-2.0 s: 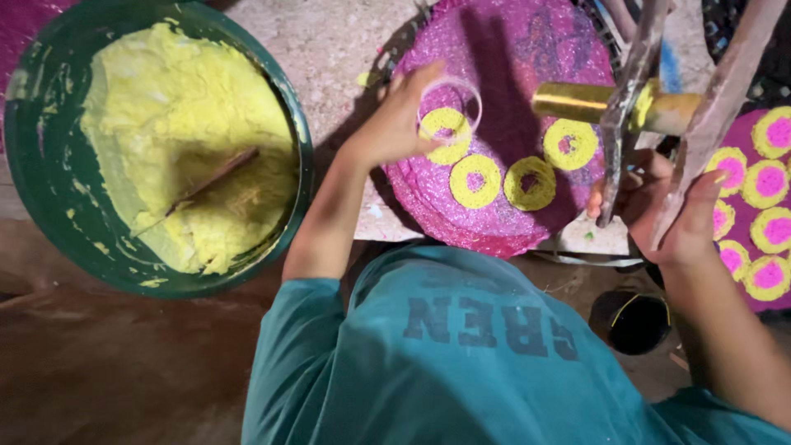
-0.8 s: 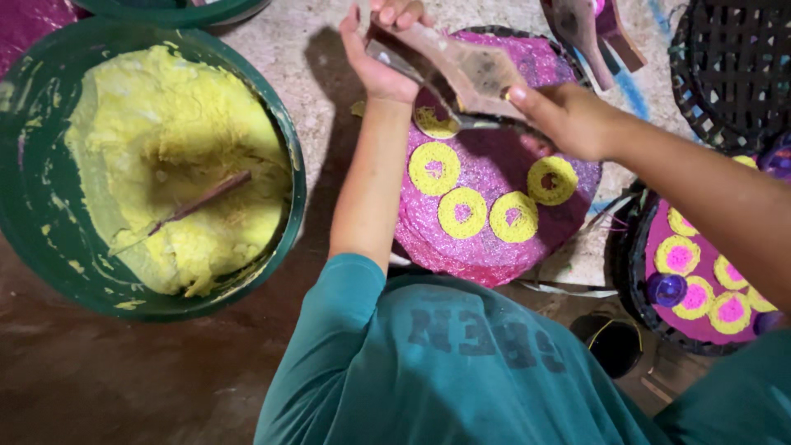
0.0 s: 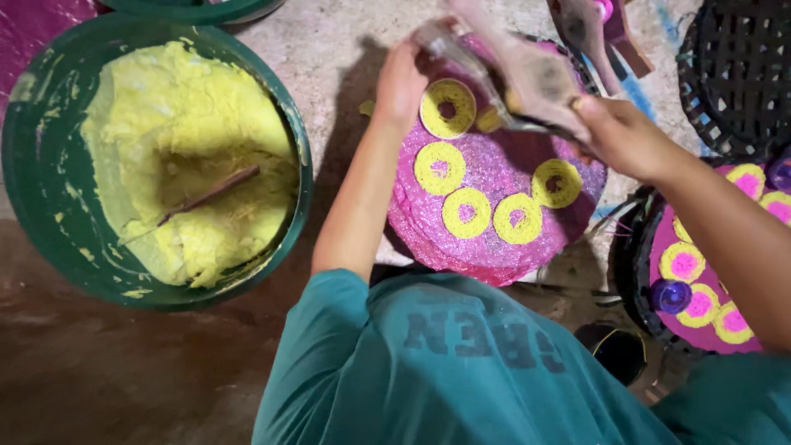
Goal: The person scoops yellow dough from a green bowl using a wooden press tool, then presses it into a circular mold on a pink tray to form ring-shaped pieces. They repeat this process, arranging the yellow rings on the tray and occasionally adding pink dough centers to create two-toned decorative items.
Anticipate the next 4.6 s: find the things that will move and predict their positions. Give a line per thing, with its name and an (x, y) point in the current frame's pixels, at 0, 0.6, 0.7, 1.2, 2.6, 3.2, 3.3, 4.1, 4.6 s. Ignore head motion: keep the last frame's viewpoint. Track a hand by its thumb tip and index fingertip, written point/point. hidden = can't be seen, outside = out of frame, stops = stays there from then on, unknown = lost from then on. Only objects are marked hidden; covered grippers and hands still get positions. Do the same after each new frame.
wooden dough press with brass barrel, yellow-stained: (525, 93) (694, 134) (699, 147) (574, 171) (585, 173) (661, 227) (663, 233) (523, 354) (267, 287)
thin white ring mold: (447, 109) (509, 150) (513, 158) (525, 168) (525, 168) (498, 175) (501, 176) (470, 44) (470, 44)
left hand: (424, 42)/(443, 23) (503, 183)/(506, 101) (508, 192)/(519, 112) (500, 50)/(540, 77) (518, 106)/(531, 106) (488, 207)/(516, 140) (492, 204)/(518, 135) (510, 362)/(514, 347) (271, 372)/(335, 321)
right hand: (581, 101)/(565, 130) (745, 202)/(668, 178) (744, 213)/(670, 190) (622, 190)/(586, 224) (640, 195)/(621, 217) (695, 277)/(631, 268) (695, 279)/(631, 270) (601, 393)/(596, 325) (493, 207)/(491, 188)

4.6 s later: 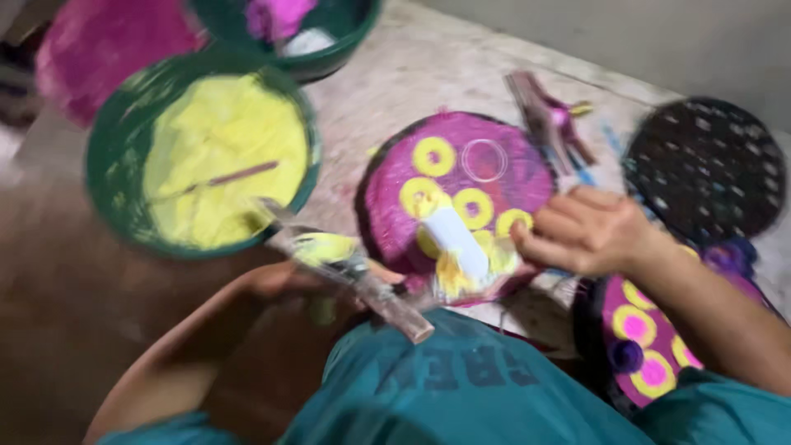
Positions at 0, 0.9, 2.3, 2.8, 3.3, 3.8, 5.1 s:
wooden dough press with brass barrel, yellow-stained: (352, 262) (72, 207) (154, 172) (166, 167) (111, 143) (142, 129) (165, 166)
wooden-handled knife, yellow-smeared: (222, 179) (189, 175) (209, 170) (204, 174) (224, 182) (250, 199) (239, 176)
left hand: (347, 318)/(390, 301) (107, 210)/(77, 198) (176, 189)/(145, 152) (178, 187)/(149, 145) (131, 144)/(88, 115) (150, 136)/(115, 108) (188, 186)/(162, 143)
right hand: (514, 241)/(514, 228) (204, 177)/(189, 172) (197, 161)/(193, 156) (178, 171)/(165, 157) (206, 194)/(176, 161) (228, 196)/(213, 173) (184, 171)/(182, 159)

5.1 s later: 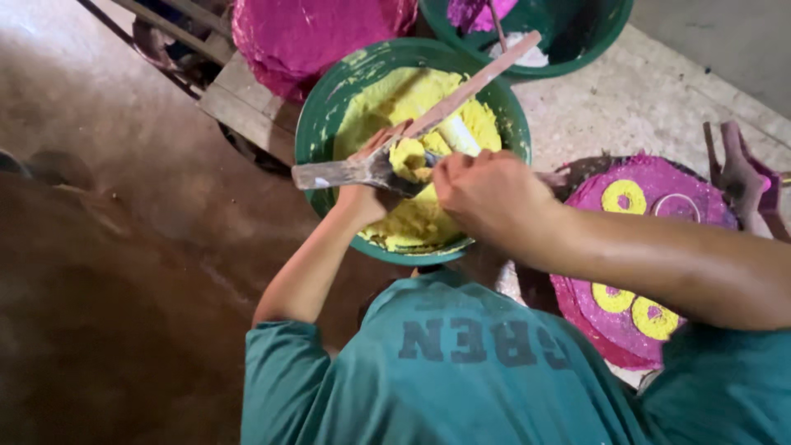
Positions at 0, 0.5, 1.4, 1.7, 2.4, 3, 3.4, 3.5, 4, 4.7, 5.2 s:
wooden dough press with brass barrel, yellow-stained: (405, 155) (377, 128) (429, 140) (658, 289) (778, 360) outside outside outside outside outside (757, 298)
thin white ring mold: (676, 214) (676, 214) (676, 214) (676, 214) (676, 214) (676, 214) (676, 214) (676, 214) (646, 268) (695, 292) (695, 292)
round woven tray with shiny pink liner: (645, 260) (645, 260) (645, 260) (645, 260) (645, 260) (681, 287) (790, 327) outside stops
wooden-handled knife, yellow-smeared: (439, 167) (419, 139) (413, 154) stops
left hand: (420, 182)/(410, 129) (389, 139)/(367, 102) (439, 187)/(441, 164) (596, 308)/(624, 275) (707, 326)/(736, 305) (589, 224)/(592, 207) (617, 288)/(645, 250) (625, 287)/(669, 244) (642, 286)/(688, 242) (754, 224)/(785, 216) (694, 200)/(720, 200)
right hand: (466, 189)/(466, 174) (452, 184)/(431, 133) (530, 168)/(543, 103) outside outside/(776, 372) (751, 432)/(768, 391) outside outside outside outside/(749, 367) outside/(740, 360)

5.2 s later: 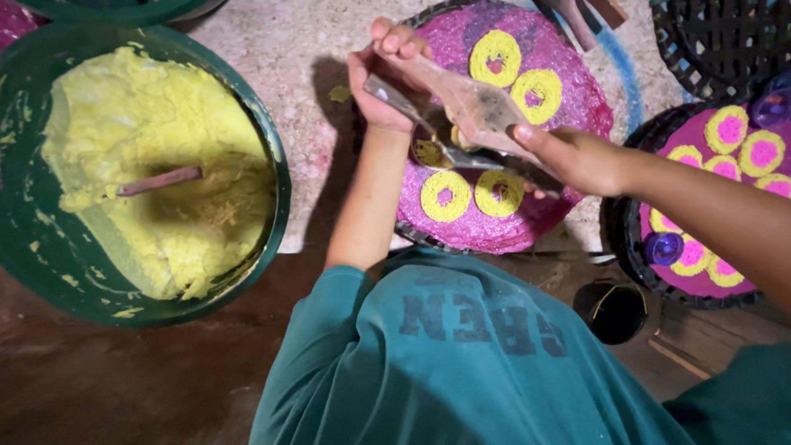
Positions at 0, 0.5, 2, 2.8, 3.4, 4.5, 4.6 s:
wooden dough press with brass barrel, yellow-stained: (480, 117) (462, 104) (642, 134) (603, 143) (466, 139) (430, 103) (434, 106)
thin white ring mold: (435, 145) (435, 145) (435, 145) (418, 138) (409, 143) stops
round woven tray with shiny pink liner: (492, 129) (492, 129) (485, 130) (477, 148) stops
left hand: (348, 58)/(375, 37) (331, 15)/(357, 18) (365, 85)/(361, 57) (410, 172)/(380, 102) (319, 48)/(386, 35) (301, 29)/(327, 50) (319, 37)/(339, 56)
right hand: (523, 127)/(526, 177) (495, 122)/(496, 139) (705, 206)/(606, 188) (654, 210)/(577, 183) (519, 144)/(494, 185) (460, 120)/(477, 151) (474, 119)/(492, 150)

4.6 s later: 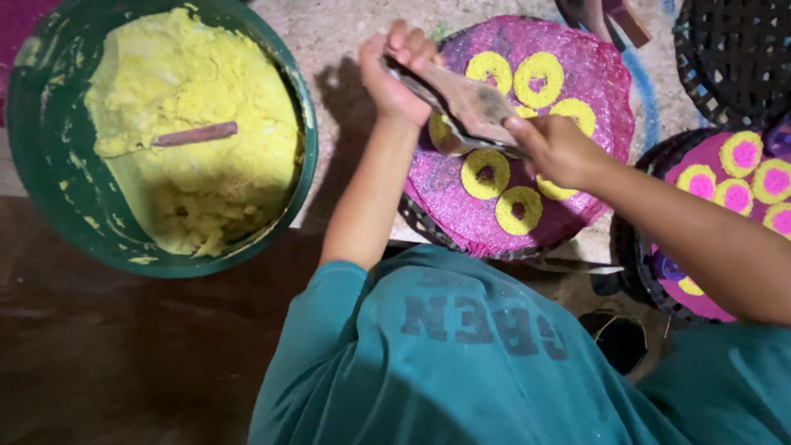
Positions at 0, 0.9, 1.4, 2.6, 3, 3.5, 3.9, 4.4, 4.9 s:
wooden dough press with brass barrel, yellow-stained: (470, 109) (442, 35) outside stops
wooden dough press with brass barrel, pink-stained: (603, 15) (603, 15) (603, 15) (516, 101) (494, 91) (541, 132) (554, 137) (588, 93) (563, 65)
thin white ring mold: (452, 132) (380, 157) (347, 193) (353, 190) stops
left hand: (377, 30)/(394, 48) (393, 188)/(360, 124) (363, 213)/(330, 163) (383, 10)/(430, 25) (375, 12)/(413, 28) (429, 31)/(467, 50) (452, 36)/(486, 60) outside/(519, 18) outside
right hand: (513, 118)/(524, 152) outside outside (553, 106)/(548, 145) (523, 108)/(531, 147) (576, 149)/(569, 179) (575, 159)/(574, 193) (611, 122)/(605, 156) (585, 93)/(576, 116)

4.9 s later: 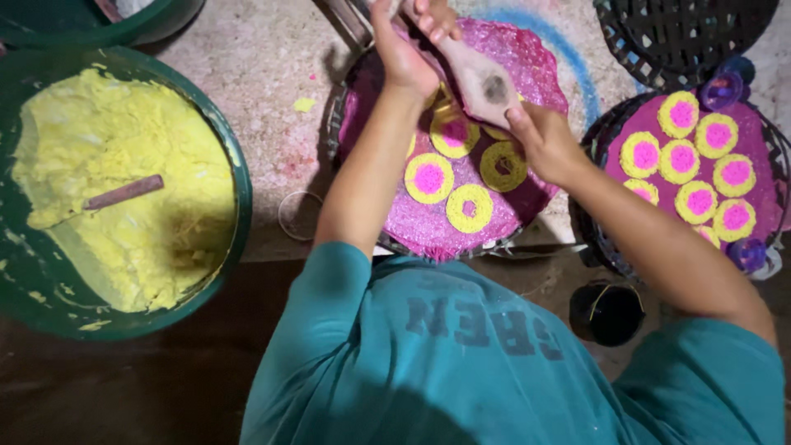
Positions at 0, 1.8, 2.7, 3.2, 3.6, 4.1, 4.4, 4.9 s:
wooden dough press with brass barrel, pink-stained: (484, 87) (474, 42) outside outside outside outside outside outside
wooden-handled knife, pink-smeared: outside outside outside (95, 7) outside outside outside (111, 100)
left hand: outside/(417, 17) outside outside/(67, 409) outside outside outside outside (69, 185)/outside
right hand: (515, 106)/(514, 125) (499, 63)/(494, 84) outside/(156, 381) outside outside (62, 13)/(65, 8) outside outside

